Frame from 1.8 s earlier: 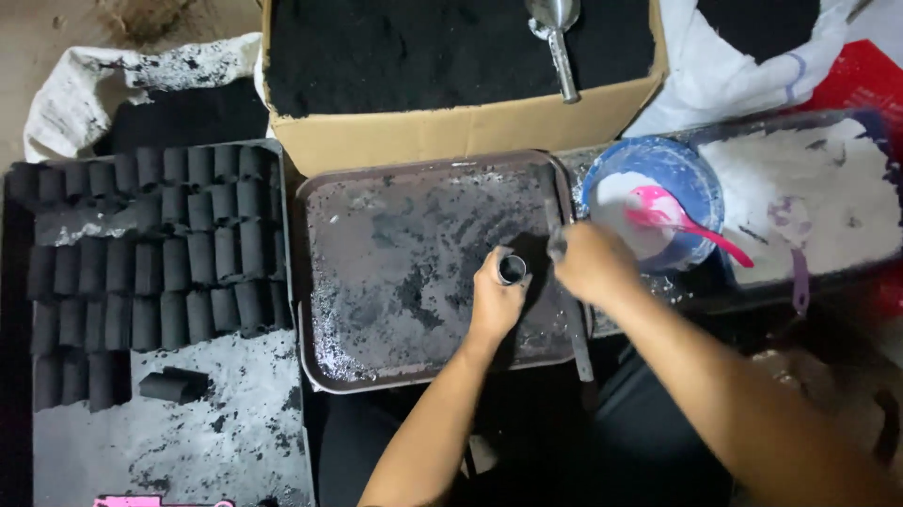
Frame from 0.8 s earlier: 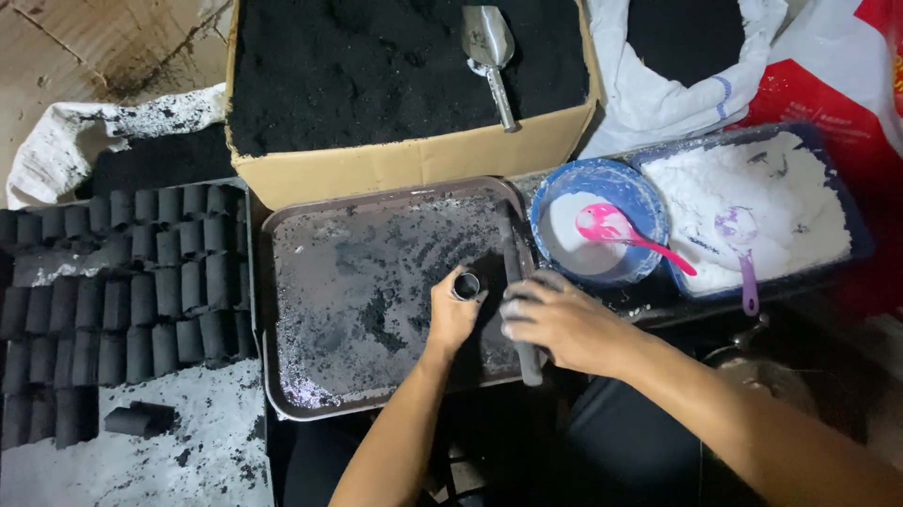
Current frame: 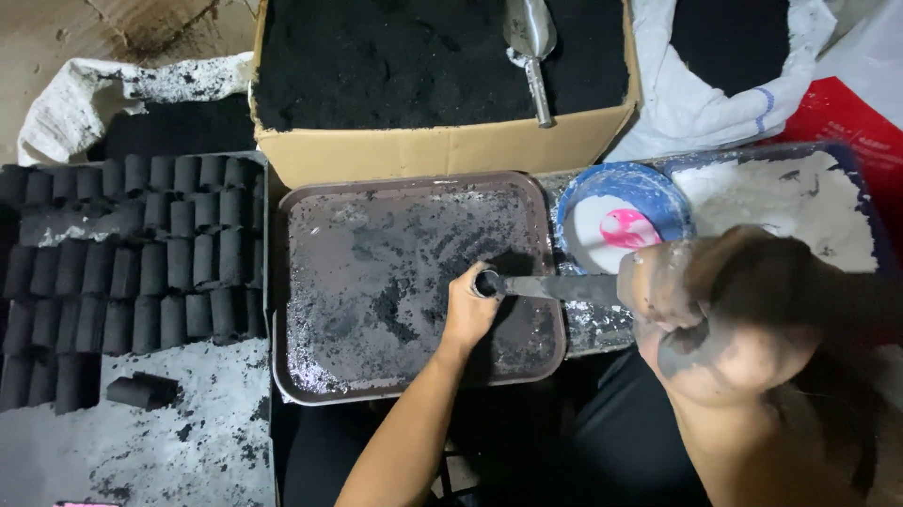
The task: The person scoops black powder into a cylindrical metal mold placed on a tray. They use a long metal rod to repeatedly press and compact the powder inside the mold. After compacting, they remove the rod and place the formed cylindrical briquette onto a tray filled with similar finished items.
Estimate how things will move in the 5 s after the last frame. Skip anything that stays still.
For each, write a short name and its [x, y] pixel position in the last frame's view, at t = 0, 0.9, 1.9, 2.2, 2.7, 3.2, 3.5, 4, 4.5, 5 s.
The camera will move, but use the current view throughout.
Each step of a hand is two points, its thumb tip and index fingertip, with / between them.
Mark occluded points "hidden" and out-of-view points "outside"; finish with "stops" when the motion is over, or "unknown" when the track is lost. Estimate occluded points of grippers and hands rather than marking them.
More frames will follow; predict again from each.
long dark metal rod: [635, 292] [578, 196] [528, 196] [530, 202] [548, 256] [605, 282] [569, 291] [580, 239] [566, 235] [580, 250]
left hand: [501, 287]/[500, 283] [518, 283]/[492, 251] [515, 256]/[494, 275] [520, 256]/[497, 273] [509, 288]/[501, 285] [498, 276]/[495, 272] [497, 277]/[494, 272] [503, 277]/[497, 273] [498, 268]/[496, 269] [498, 280]/[496, 267]
right hand: [704, 323]/[690, 314] [552, 150]/[562, 205] [480, 169]/[517, 212] [484, 173]/[515, 216] [507, 251]/[518, 251] [526, 277]/[544, 298] [503, 270]/[525, 303] [517, 225]/[523, 241] [505, 227]/[501, 225] [522, 225]/[523, 241]

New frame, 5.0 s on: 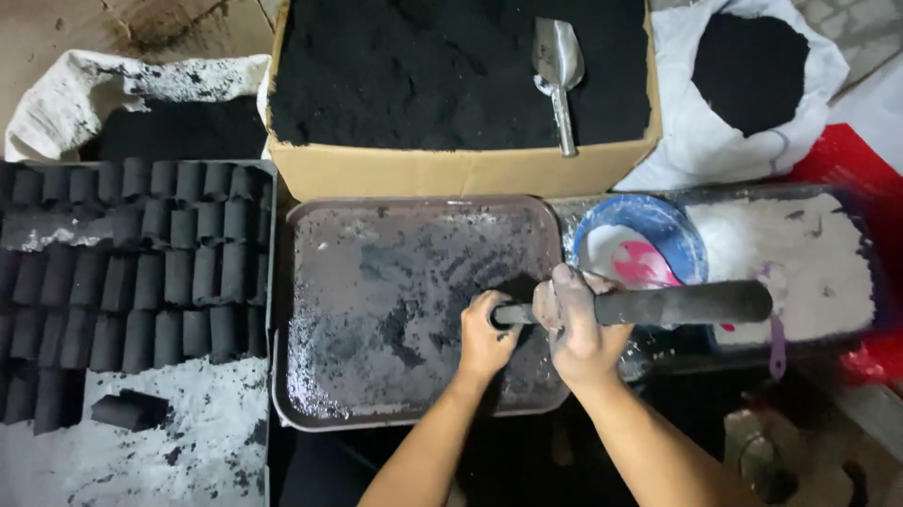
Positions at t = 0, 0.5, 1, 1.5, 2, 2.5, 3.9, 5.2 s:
long dark metal rod: [614, 307] [615, 336] [613, 289] [612, 293] [686, 366] [643, 369] [587, 292] [743, 394]
left hand: [514, 319]/[512, 306] [515, 320]/[512, 311] [513, 306]/[509, 308] [519, 315]/[508, 308] [512, 332]/[501, 304] [510, 339]/[499, 305] [506, 329]/[497, 306] [516, 334]/[509, 317]
right hand: [556, 278]/[558, 297] [564, 299]/[568, 311] [560, 273]/[566, 285] [559, 273]/[567, 291] [704, 340]/[715, 361] [678, 337]/[635, 337] [557, 287]/[551, 277] [685, 356]/[704, 368]

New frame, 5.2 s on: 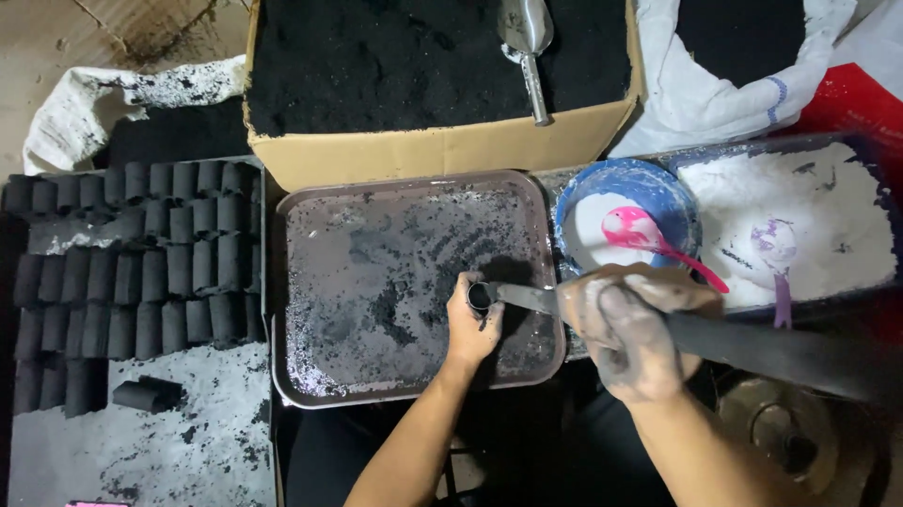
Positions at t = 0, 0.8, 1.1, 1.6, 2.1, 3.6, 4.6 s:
long dark metal rod: [663, 331] [526, 217] [526, 201] [547, 251] [574, 258] [596, 292] [537, 306]
right hand: [614, 299]/[622, 306] [460, 233]/[476, 260] [485, 223]/[492, 220] [509, 240]/[527, 260] [526, 241]/[524, 243] [547, 261]/[556, 292] [508, 266]/[508, 283]

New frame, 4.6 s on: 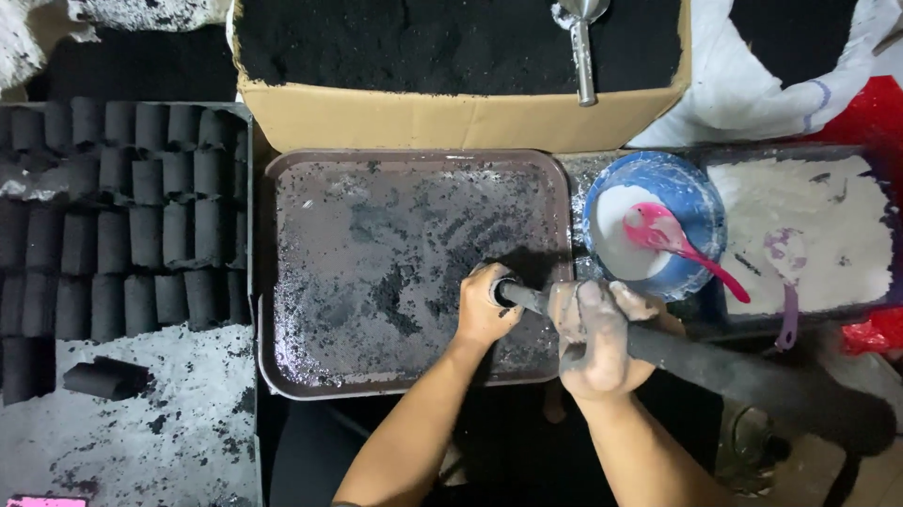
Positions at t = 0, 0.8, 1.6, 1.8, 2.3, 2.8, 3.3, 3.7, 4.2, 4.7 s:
long dark metal rod: [642, 345] [622, 264] [762, 344] [734, 346] [634, 245] [628, 321] [684, 267] [687, 292] [633, 310] [671, 321]
right hand: [599, 290]/[608, 315] [563, 243]/[573, 255] [774, 324]/[771, 340] [689, 313]/[758, 317] [603, 217]/[619, 207] [565, 271]/[569, 269] [606, 223]/[606, 265] [617, 248]/[617, 267] [589, 289]/[602, 286] [578, 291]/[628, 265]

